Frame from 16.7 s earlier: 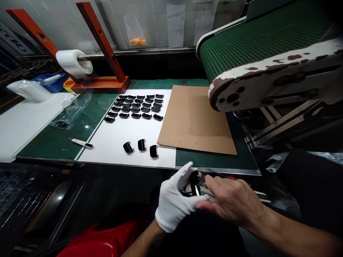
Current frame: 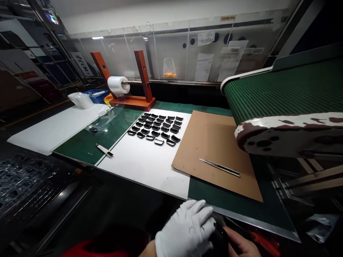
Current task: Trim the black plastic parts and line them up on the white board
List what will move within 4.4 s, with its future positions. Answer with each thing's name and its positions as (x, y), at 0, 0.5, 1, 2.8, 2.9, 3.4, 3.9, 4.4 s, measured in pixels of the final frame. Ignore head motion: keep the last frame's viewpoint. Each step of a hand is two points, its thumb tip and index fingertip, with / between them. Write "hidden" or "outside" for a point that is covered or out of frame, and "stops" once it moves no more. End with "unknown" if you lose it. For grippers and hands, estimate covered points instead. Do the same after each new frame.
glossy black plastic part: hidden (208, 214) (204, 226) (198, 234) (198, 234) (192, 196) (190, 162) (190, 162)
glossy black plastic part: (219, 238) (245, 240) (241, 241) (237, 241) (231, 238) (244, 236) (232, 224) (214, 231)
black plastic runner sprue: hidden (226, 225) (223, 231) (218, 235) (216, 238) outside (252, 235) (224, 231)
left hand: (211, 236)/(213, 222) (222, 255)/(214, 193) (210, 252)/(224, 205) outside/(213, 218) outside/(214, 222) (199, 213)/(203, 196) (229, 249)/(234, 192) (221, 243)/(223, 222)

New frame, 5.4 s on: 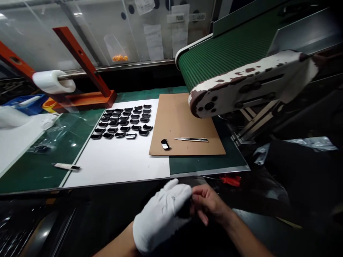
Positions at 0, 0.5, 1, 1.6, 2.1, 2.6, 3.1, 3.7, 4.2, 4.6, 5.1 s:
metal craft knife: (191, 139) (191, 139) (191, 139) (193, 139) (188, 183) (204, 179) (209, 178) (215, 177) (218, 178) stops
glossy black plastic part: (185, 208) (186, 188) (165, 182) (151, 189) (166, 192) (167, 199) (170, 197) (172, 197) (176, 195) stops
left hand: (189, 216)/(196, 195) (186, 192)/(191, 172) (181, 193)/(165, 161) (172, 199)/(155, 165) (186, 205)/(167, 164) (190, 212)/(170, 167) (192, 213)/(174, 168) (195, 211)/(177, 169) (196, 211)/(178, 169) stops
right hand: (189, 197)/(187, 204) (261, 187)/(258, 185) (217, 148)/(219, 147) (195, 143)/(191, 140) (179, 205)/(192, 193) (175, 228)/(193, 191) (175, 223)/(193, 189) (179, 222)/(197, 189) (183, 217)/(199, 189) (178, 216)/(196, 188) (180, 218)/(197, 189)

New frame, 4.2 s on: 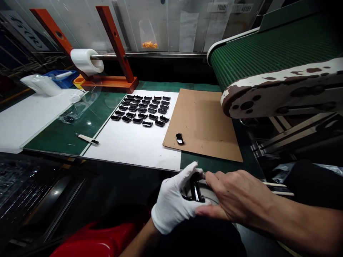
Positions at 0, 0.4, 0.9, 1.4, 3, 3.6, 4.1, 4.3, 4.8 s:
metal craft knife: (241, 181) (243, 179) (243, 181) (243, 182) (207, 208) (204, 203) (217, 199) (223, 197) (236, 180)
glossy black plastic part: (180, 139) (180, 139) (180, 139) (180, 139) (180, 139) (180, 139) (181, 144) (182, 144) (210, 179)
glossy black plastic part: (196, 187) (196, 184) (197, 185) (199, 184) (169, 163) (164, 156) (160, 150) stops
left hand: (213, 207)/(196, 163) (213, 203)/(196, 160) (214, 205)/(198, 161) (214, 202)/(198, 161) (173, 168)/(170, 148) (180, 156)/(175, 131) (185, 155)/(185, 134) (184, 154)/(186, 134) (224, 197)/(204, 155)
right hand: (196, 210)/(214, 187) (194, 208)/(213, 186) (196, 210)/(213, 187) (198, 206)/(215, 188) (199, 187)/(195, 182) (201, 195)/(195, 201) unknown

